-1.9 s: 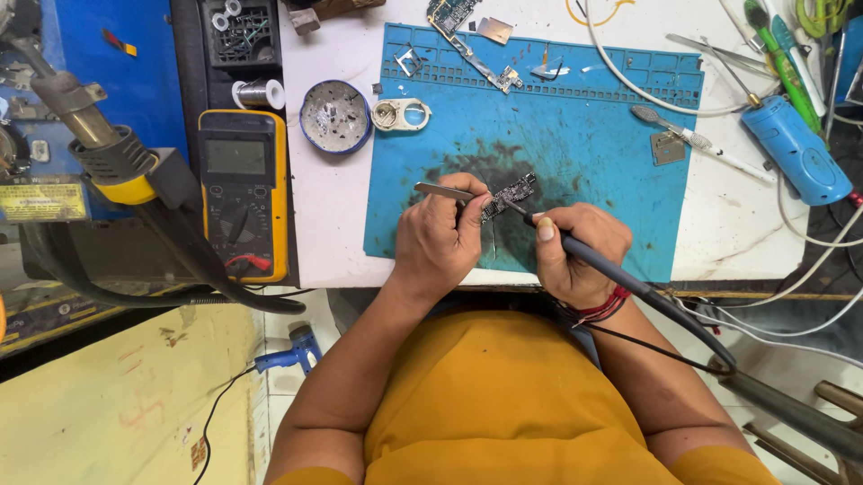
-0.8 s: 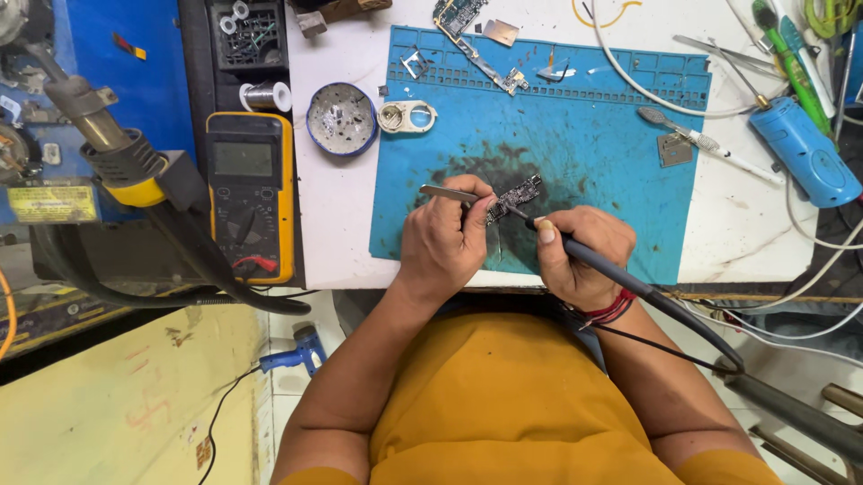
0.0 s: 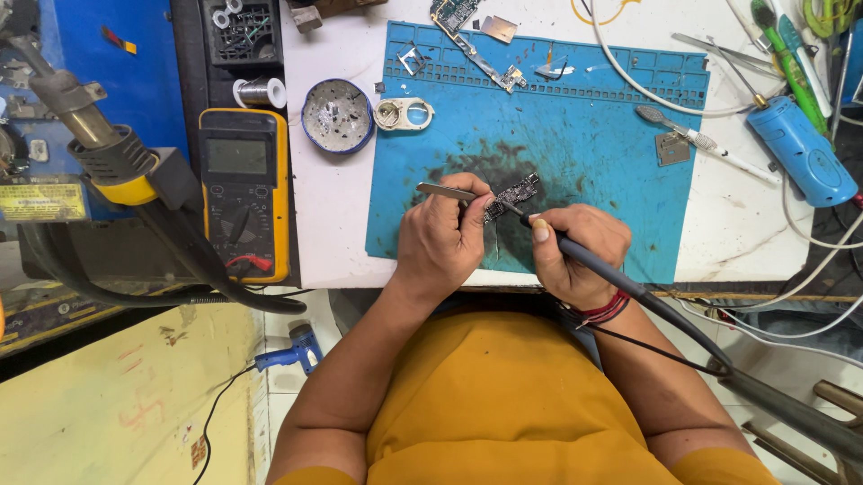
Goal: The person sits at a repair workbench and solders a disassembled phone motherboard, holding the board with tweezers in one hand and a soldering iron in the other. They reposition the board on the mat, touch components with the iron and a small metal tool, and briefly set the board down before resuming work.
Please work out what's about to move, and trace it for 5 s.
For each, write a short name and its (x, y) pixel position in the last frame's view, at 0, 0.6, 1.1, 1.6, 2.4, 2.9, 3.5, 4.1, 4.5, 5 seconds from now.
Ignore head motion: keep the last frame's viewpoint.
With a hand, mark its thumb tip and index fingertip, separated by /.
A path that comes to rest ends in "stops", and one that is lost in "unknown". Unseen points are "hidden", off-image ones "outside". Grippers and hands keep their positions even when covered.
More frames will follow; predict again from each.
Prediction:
dark-handled soldering iron: (578, 252) (542, 270) (500, 286) (531, 326) (522, 318) (461, 292) (467, 266) (471, 283) (474, 295) (476, 286)
metal tweezers: (457, 194) (425, 212) (389, 229) (422, 267) (421, 255) (362, 229) (369, 204) (375, 223) (379, 234) (374, 235)
left hand: (481, 200)/(471, 193) (446, 212)/(436, 205) (428, 239)/(418, 233) (446, 253)/(436, 250) (442, 252)/(432, 247) (393, 230)/(383, 225) (399, 212)/(389, 206) (402, 229)/(391, 224) (408, 244)/(396, 239) (398, 235)/(388, 231)
right hand: (534, 221)/(539, 228) (498, 234)/(504, 240) (474, 261)/(480, 265) (493, 278)/(499, 282) (483, 279)/(488, 280) (436, 258)/(440, 262) (442, 236)/(448, 244) (442, 251)/(449, 259) (447, 267)/(454, 275) (435, 261)/(450, 252)

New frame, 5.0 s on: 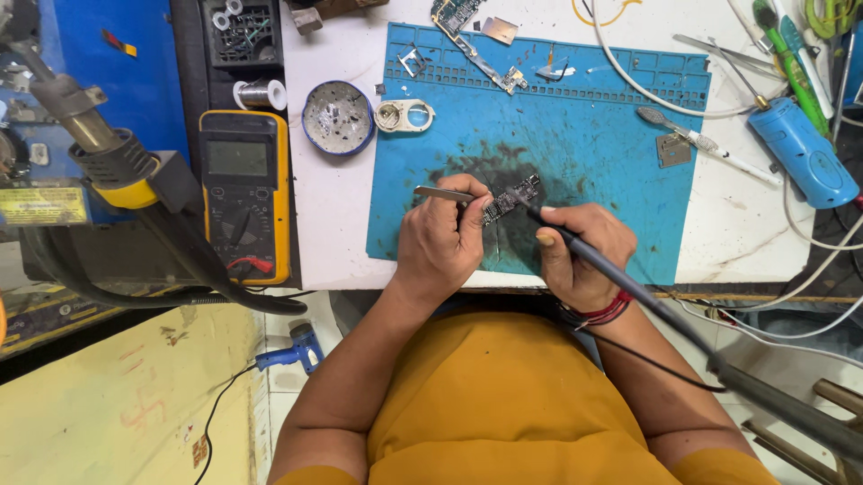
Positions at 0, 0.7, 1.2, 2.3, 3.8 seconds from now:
dark-handled soldering iron: (587, 252) (582, 230) (599, 216) (593, 284) (649, 241)
metal tweezers: (456, 195) (465, 178) (479, 167) (480, 224) (387, 207)
left hand: (484, 194)/(474, 190) (496, 173)/(487, 168) (503, 166)/(494, 158) (512, 225)/(504, 221) (396, 220)/(421, 212)
right hand: (533, 223)/(550, 212) (539, 200)/(550, 198) (548, 189)/(556, 189) (557, 247)/(563, 252) (608, 227)/(610, 224)

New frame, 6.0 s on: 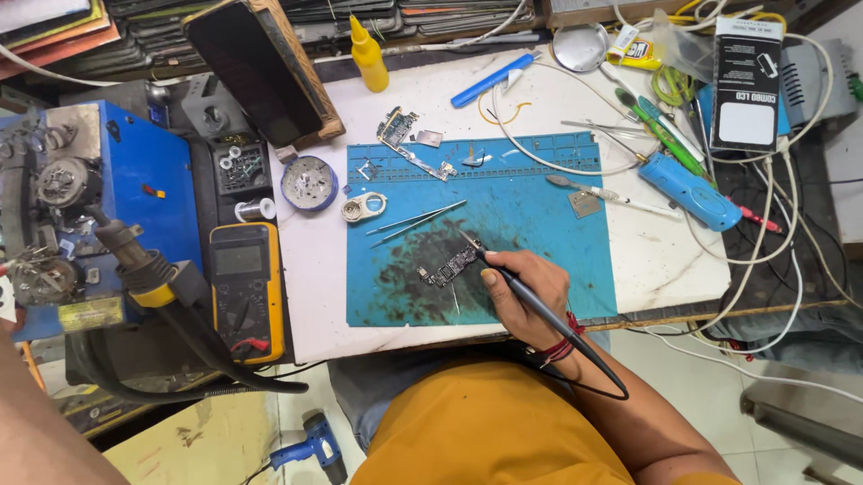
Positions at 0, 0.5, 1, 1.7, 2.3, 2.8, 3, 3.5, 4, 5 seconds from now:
dark-handled soldering iron: (526, 294) (519, 300) (543, 282) (541, 240) (542, 199) (542, 193) (539, 190) (549, 186) (502, 176) (560, 175)
small black phone motherboard: (452, 267) (452, 267) (452, 267) (452, 267) (452, 267) (452, 267) (452, 267) (484, 193) (461, 182) (451, 166)
small paper cup of tea: hidden hidden hidden (320, 193) (321, 168) (302, 158) stops
right hand: (486, 271)/(494, 257) (480, 278)/(486, 264) (506, 257)/(512, 245) (503, 218)/(507, 207) (504, 179)/(509, 168) (507, 172)/(514, 160) (501, 171)/(517, 158) (512, 162)/(517, 168) (469, 154)/(475, 159) (528, 151)/(536, 148)

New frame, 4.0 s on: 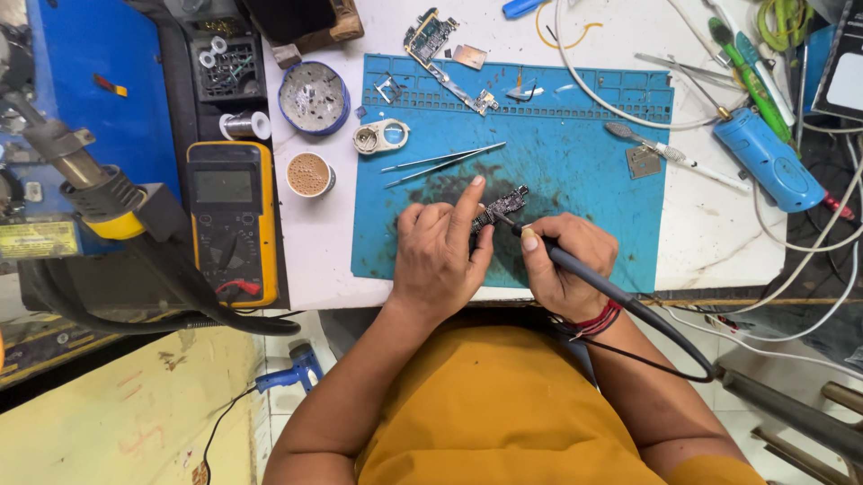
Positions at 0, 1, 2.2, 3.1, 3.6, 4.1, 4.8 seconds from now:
dark-handled soldering iron: (565, 260) (629, 265) (593, 254) (545, 271) (524, 309) (509, 313) (504, 315)
metal tweezers: (444, 160) (444, 160) (392, 220) (414, 220) (416, 221) (413, 228) (413, 228)
small black phone motherboard: (496, 210) (499, 219) (420, 261) stops
left hand: (487, 230)/(477, 174) (502, 252)/(492, 200) (414, 235)/(408, 218) (434, 245)/(426, 232) (422, 244)/(418, 235) (416, 254)/(408, 244) (411, 256)/(403, 247)
right hand: (530, 227)/(536, 233) (597, 230)/(605, 226) (561, 239)/(560, 224) (515, 242)/(536, 214) (488, 280)/(492, 279) (475, 285)/(480, 284) (469, 289)/(473, 287)

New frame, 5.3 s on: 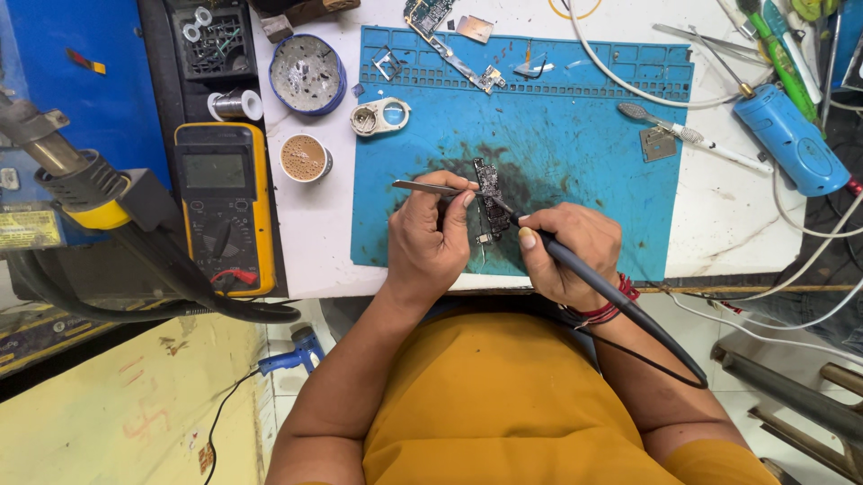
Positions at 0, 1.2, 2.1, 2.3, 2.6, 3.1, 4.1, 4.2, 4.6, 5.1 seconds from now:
dark-handled soldering iron: (564, 256) (566, 239) (583, 219) (586, 218) (590, 213) (607, 207) (595, 210) (591, 215) (638, 180) (522, 210)
metal tweezers: (438, 190) (433, 176) (261, 36) (233, 28) (329, 124) (447, 149) (448, 145) (448, 151) (433, 162) (417, 161)
small black phone motherboard: (491, 198) (491, 198) (491, 198) (491, 198) (491, 198) (491, 198) (491, 198) (491, 198) (491, 198) (480, 166)
left hand: (467, 192)/(460, 181) (461, 180)/(455, 169) (294, 45)/(284, 37) (280, 28)/(267, 18) (379, 111)/(369, 108) (481, 151)/(474, 142) (484, 149)/(476, 140) (484, 153)/(476, 143) (469, 163)/(463, 154) (449, 159)/(435, 148)
right hand: (524, 224)/(532, 222) (526, 209)/(533, 209) (544, 187)/(550, 180) (548, 187)/(554, 178) (552, 181)/(562, 171) (569, 175)/(572, 179) (553, 179)/(559, 183) (553, 182)/(559, 186) (602, 145)/(610, 141) (483, 204)/(506, 167)

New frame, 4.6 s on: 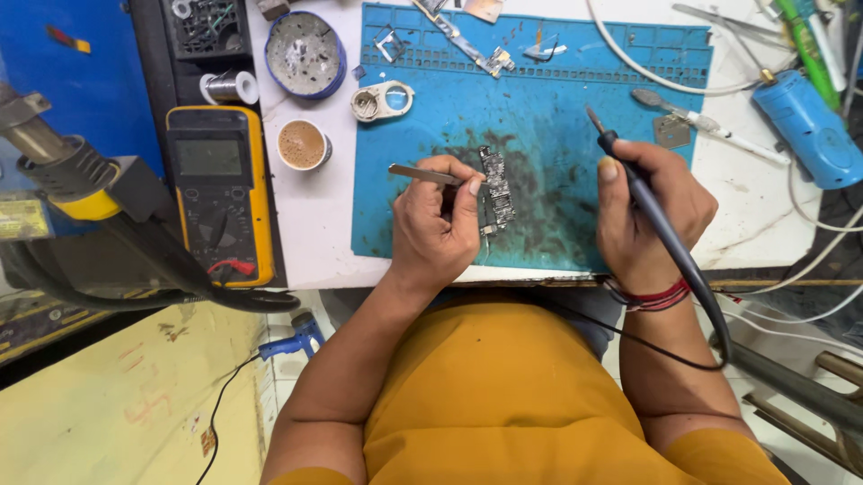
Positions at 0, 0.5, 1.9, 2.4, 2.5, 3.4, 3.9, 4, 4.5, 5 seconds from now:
dark-handled soldering iron: (646, 199) (527, 227) (570, 252) (578, 250) (576, 249) (576, 263) (575, 267) (579, 268) (580, 271) (584, 290)
metal tweezers: (437, 176) (421, 176) (429, 187) (439, 184) (439, 185) (444, 196) (439, 202) (441, 201) (447, 206) (451, 222)
left hand: (474, 178)/(467, 169) (453, 174)/(438, 163) (464, 188)/(455, 180) (475, 187)/(466, 178) (475, 188)/(466, 179) (479, 199)/(471, 191) (476, 202)/(466, 194) (475, 201)/(467, 193) (479, 207)/(471, 200) (485, 220)/(477, 213)
right hand: (610, 163)/(618, 158) (487, 219)/(511, 183) (529, 220)/(531, 220) (535, 218)/(540, 216) (535, 219)/(540, 215) (535, 232)/(542, 228) (537, 235)/(544, 231) (538, 234)/(543, 232) (541, 240)/(546, 236) (547, 256)/(552, 254)

